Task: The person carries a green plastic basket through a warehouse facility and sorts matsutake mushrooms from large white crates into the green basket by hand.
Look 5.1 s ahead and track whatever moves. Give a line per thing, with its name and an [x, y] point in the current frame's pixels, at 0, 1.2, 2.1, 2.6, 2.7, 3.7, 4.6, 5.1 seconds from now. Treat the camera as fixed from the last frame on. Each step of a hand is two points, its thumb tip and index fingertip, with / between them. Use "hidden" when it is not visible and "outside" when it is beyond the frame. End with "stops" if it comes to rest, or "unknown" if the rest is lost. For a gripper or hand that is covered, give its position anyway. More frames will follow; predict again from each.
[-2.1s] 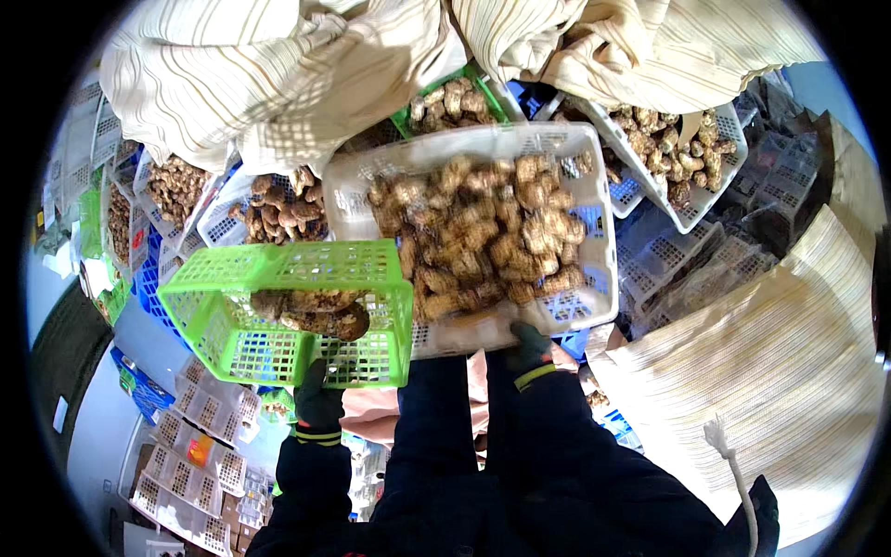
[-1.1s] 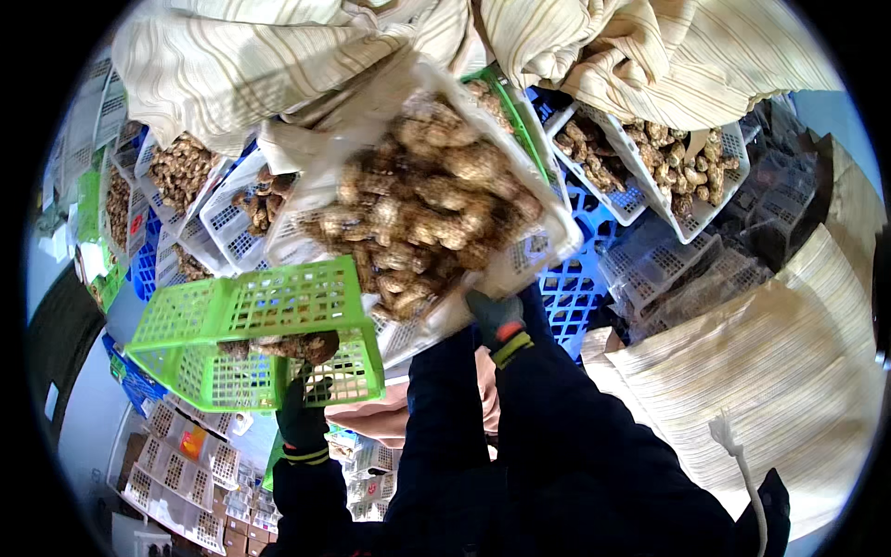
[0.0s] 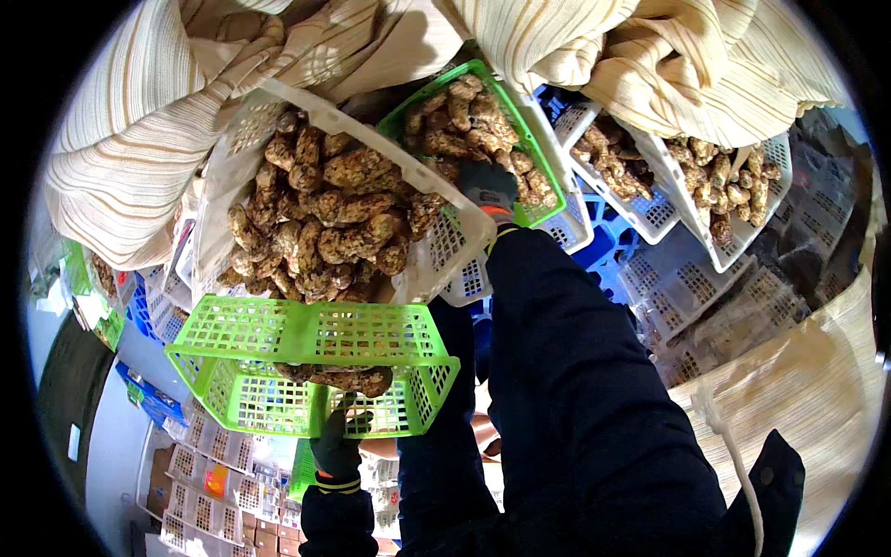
green plastic basket: [315, 368] [375, 323] [415, 312] [440, 320] [422, 306] [473, 315] [472, 311] [476, 308]
thick matsutake mushroom: [480, 156] [641, 245] [425, 391] stops
small cardboard label: [739, 162] [739, 162] [739, 162] [739, 162] [739, 162] [752, 131] [754, 160] [754, 160]
left hand: [340, 418]/[330, 393] [371, 400]/[360, 369] [403, 410]/[390, 350] [477, 427]/[462, 368] [477, 420]/[457, 362] [475, 403]/[451, 369] [484, 404]/[457, 356] [483, 397]/[465, 359]
right hand: [458, 181]/[464, 163] [692, 283]/[632, 230] [690, 212]/[685, 193] unknown

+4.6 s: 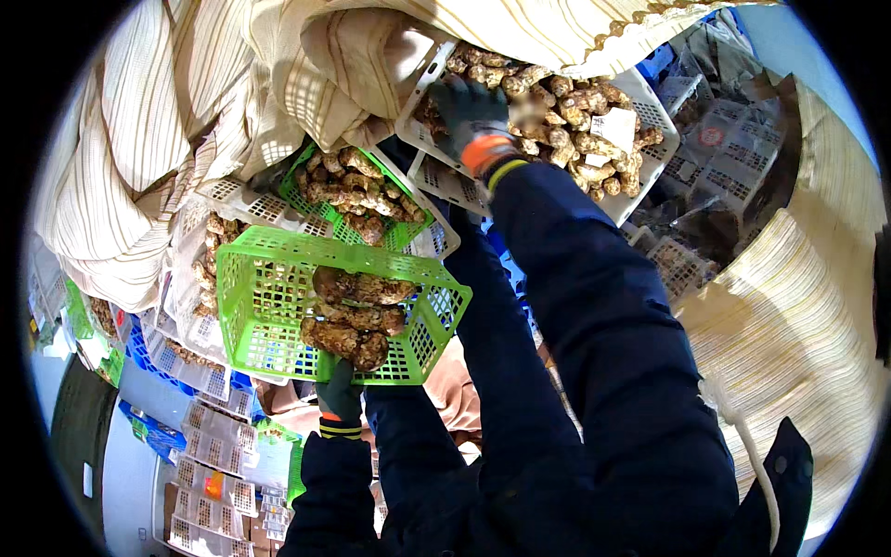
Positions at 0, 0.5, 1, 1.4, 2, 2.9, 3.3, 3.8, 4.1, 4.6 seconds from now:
green plastic basket: [337, 306] [341, 304] [339, 322] [346, 329] [342, 345] [335, 335] stops
long matsutake mushroom: hidden hidden hidden hidden [363, 172] [390, 249] [363, 305] [272, 311] stops
slender matsutake mushroom: hidden hidden hidden hidden hidden hidden hidden hidden [387, 189] [392, 244]
left hand: [348, 366]/[337, 338] [351, 362]/[342, 339] [350, 374]/[339, 356] [355, 379]/[350, 363] [349, 390]/[339, 378] [340, 382]/[335, 373] [341, 381]/[334, 368] [340, 387]/[336, 378] [337, 385]/[330, 371] [335, 382]/[332, 370]
right hand: [445, 119]/[439, 88] [554, 128]/[557, 103] [447, 117]/[456, 79] [472, 123]/[478, 87] [353, 191]/[349, 167] [403, 260]/[393, 248] [379, 336]/[374, 309] [393, 220]/[396, 201] [392, 196]/[393, 177] [409, 229]/[409, 212]

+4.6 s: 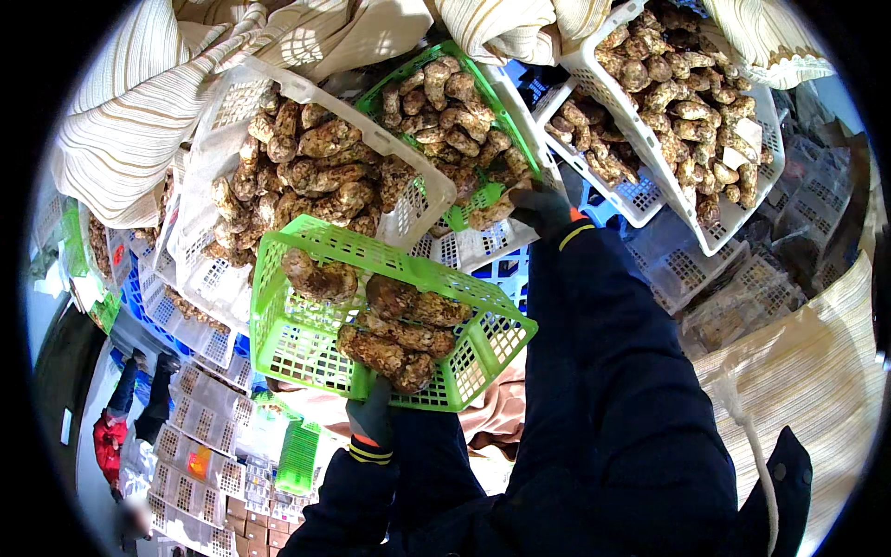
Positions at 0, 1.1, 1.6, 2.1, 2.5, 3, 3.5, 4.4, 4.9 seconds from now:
green plastic basket: [384, 316] [393, 308] [390, 308] [392, 304] [407, 298] [537, 274] [565, 274] hidden hidden
white crate of mushrooms with a card on top: [679, 117] [692, 104] [709, 96] [677, 114] [626, 163] [654, 164] stops
cream striped cloth: [383, 28] [383, 28] [383, 28] [383, 28] [383, 28] [383, 28] hidden hidden outside
slender matsutake mushroom: [498, 207] [498, 174] [498, 174] [498, 174] hidden hidden hidden hidden hidden
left hand: [383, 381]/[377, 363] [390, 376]/[382, 355] [394, 373]/[387, 350] [386, 374]/[380, 345] [420, 392]/[397, 342] [542, 407]/[508, 339] [578, 396]/[541, 325] unknown
right hand: [518, 194]/[515, 176] [684, 142]/[667, 132] [710, 134]/[698, 127] [677, 163]/[664, 152] [589, 235]/[575, 225] [691, 211]/[673, 202] unknown

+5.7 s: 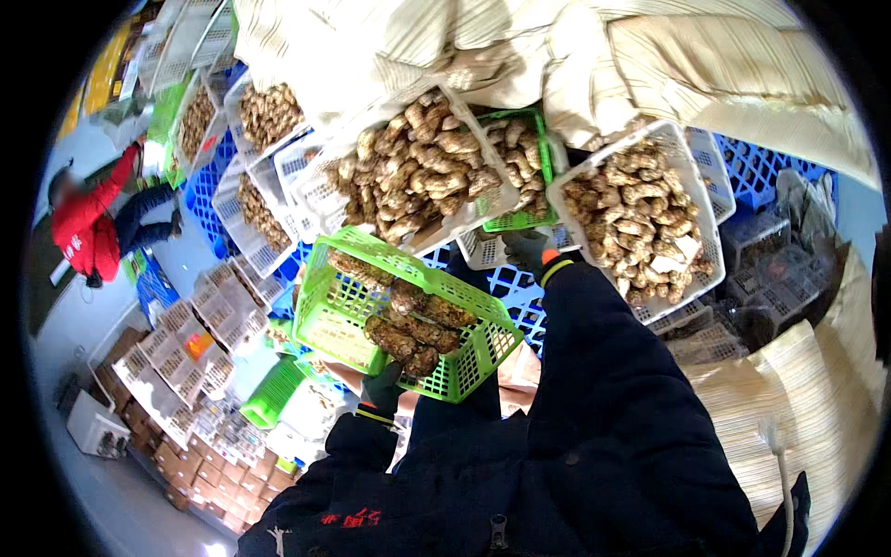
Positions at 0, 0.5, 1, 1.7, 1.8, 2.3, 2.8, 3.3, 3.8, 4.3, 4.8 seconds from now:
green plastic basket: [401, 316] [346, 324] [359, 324] [358, 327] [357, 326] [318, 301] [401, 275] [432, 270] [387, 258] [374, 233] [388, 159]
white crate of large mushrooms: [406, 170] [411, 173] [414, 177] [420, 182] [432, 185] [523, 214] [659, 248] [649, 234] [667, 249] [675, 265] [687, 273]
left hand: [398, 363]/[396, 339] [355, 368]/[352, 349] [369, 369]/[368, 353] [363, 371]/[363, 352] [360, 368]/[359, 350] [322, 349]/[326, 323] [390, 337]/[392, 298] [407, 330]/[407, 297] [364, 311]/[361, 289] [386, 268]/[390, 261] [402, 186]/[409, 181]
right hand: [501, 229]/[502, 238] [453, 223]/[454, 222] [464, 223]/[464, 218] [461, 240]/[469, 234] [473, 243]/[482, 240] [549, 288]/[556, 277] [673, 320]/[674, 314] [672, 303]/[672, 296] [708, 319]/[715, 317] [692, 315]/[713, 322] [703, 327]/[727, 333]

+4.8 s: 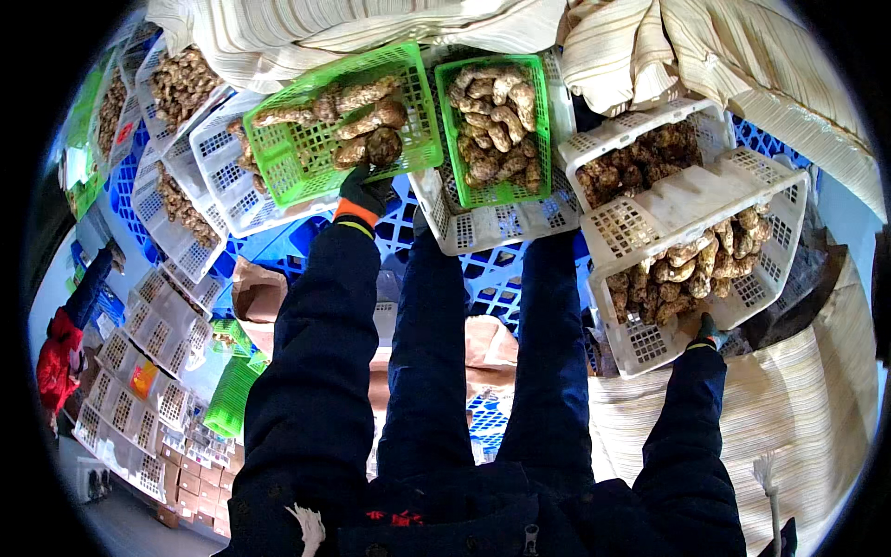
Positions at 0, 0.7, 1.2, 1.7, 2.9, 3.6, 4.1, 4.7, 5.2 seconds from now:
green plastic basket: [343, 125] [360, 124] stops
white crate of large mushrooms: [696, 262] [689, 266] [686, 265] [685, 268] [681, 261] [706, 268] [577, 311] [317, 346] [289, 315]
brown-capped matsutake mushroom: [480, 170] [480, 170] [480, 170] [493, 164] [463, 157] [506, 198] hidden hidden hidden
left hand: [362, 160]/[369, 152] [385, 159]/[403, 162] [489, 200]/[481, 164] [507, 177]/[490, 151] [460, 151]/[441, 154] [679, 225]/[675, 202] [473, 359]/[448, 335] [330, 379]/[328, 379] [287, 347]/[283, 349]
right hand: [703, 313]/[724, 317] [709, 318]/[725, 322] [713, 327]/[712, 325] [715, 328]/[713, 325] [709, 320]/[715, 320] [715, 310]/[704, 306] [721, 330]/[721, 309] [343, 318]/[346, 302] [291, 305]/[296, 289]

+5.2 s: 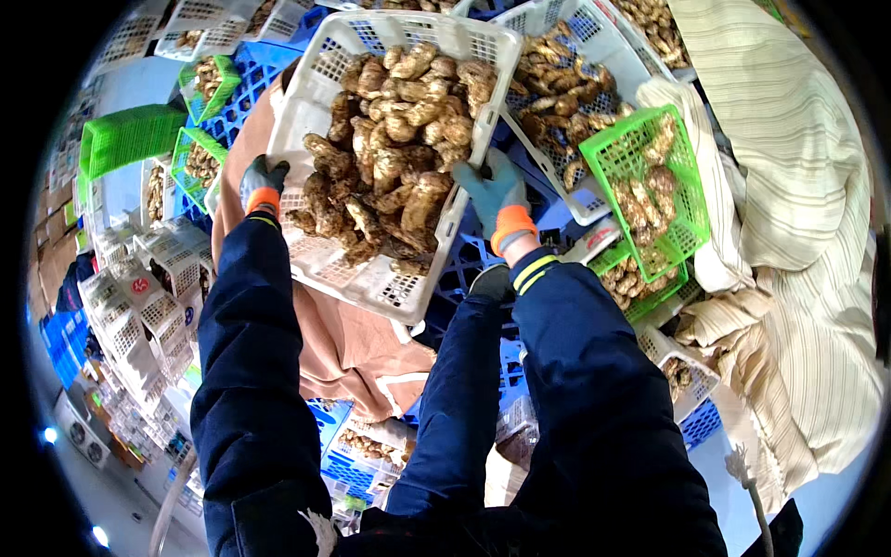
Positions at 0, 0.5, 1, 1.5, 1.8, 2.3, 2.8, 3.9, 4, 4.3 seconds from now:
white crate of large mushrooms: [393, 156] [378, 140] [438, 178] stops
white crate of mushrooms with a card on top: [677, 376] [677, 376] [677, 376] [643, 380] [638, 380] [652, 411] [667, 423] [445, 323] [444, 324] [460, 357]
left hand: [285, 164]/[272, 159] [273, 153]/[252, 143] [531, 357]/[545, 329] [603, 374]/[591, 343] [599, 374]/[596, 363] [604, 399]/[602, 371] [593, 453]/[587, 433] [400, 419]/[402, 403] [401, 419]/[401, 403] [401, 431]/[408, 420]
right hand: [458, 168]/[469, 163] [438, 226]/[457, 204] [580, 382]/[574, 380] [659, 419]/[661, 427] [658, 412]/[651, 409] [664, 457]/[659, 452] [727, 453]/[731, 443] [545, 207]/[550, 175] [546, 209]/[551, 176] [674, 303]/[697, 262]

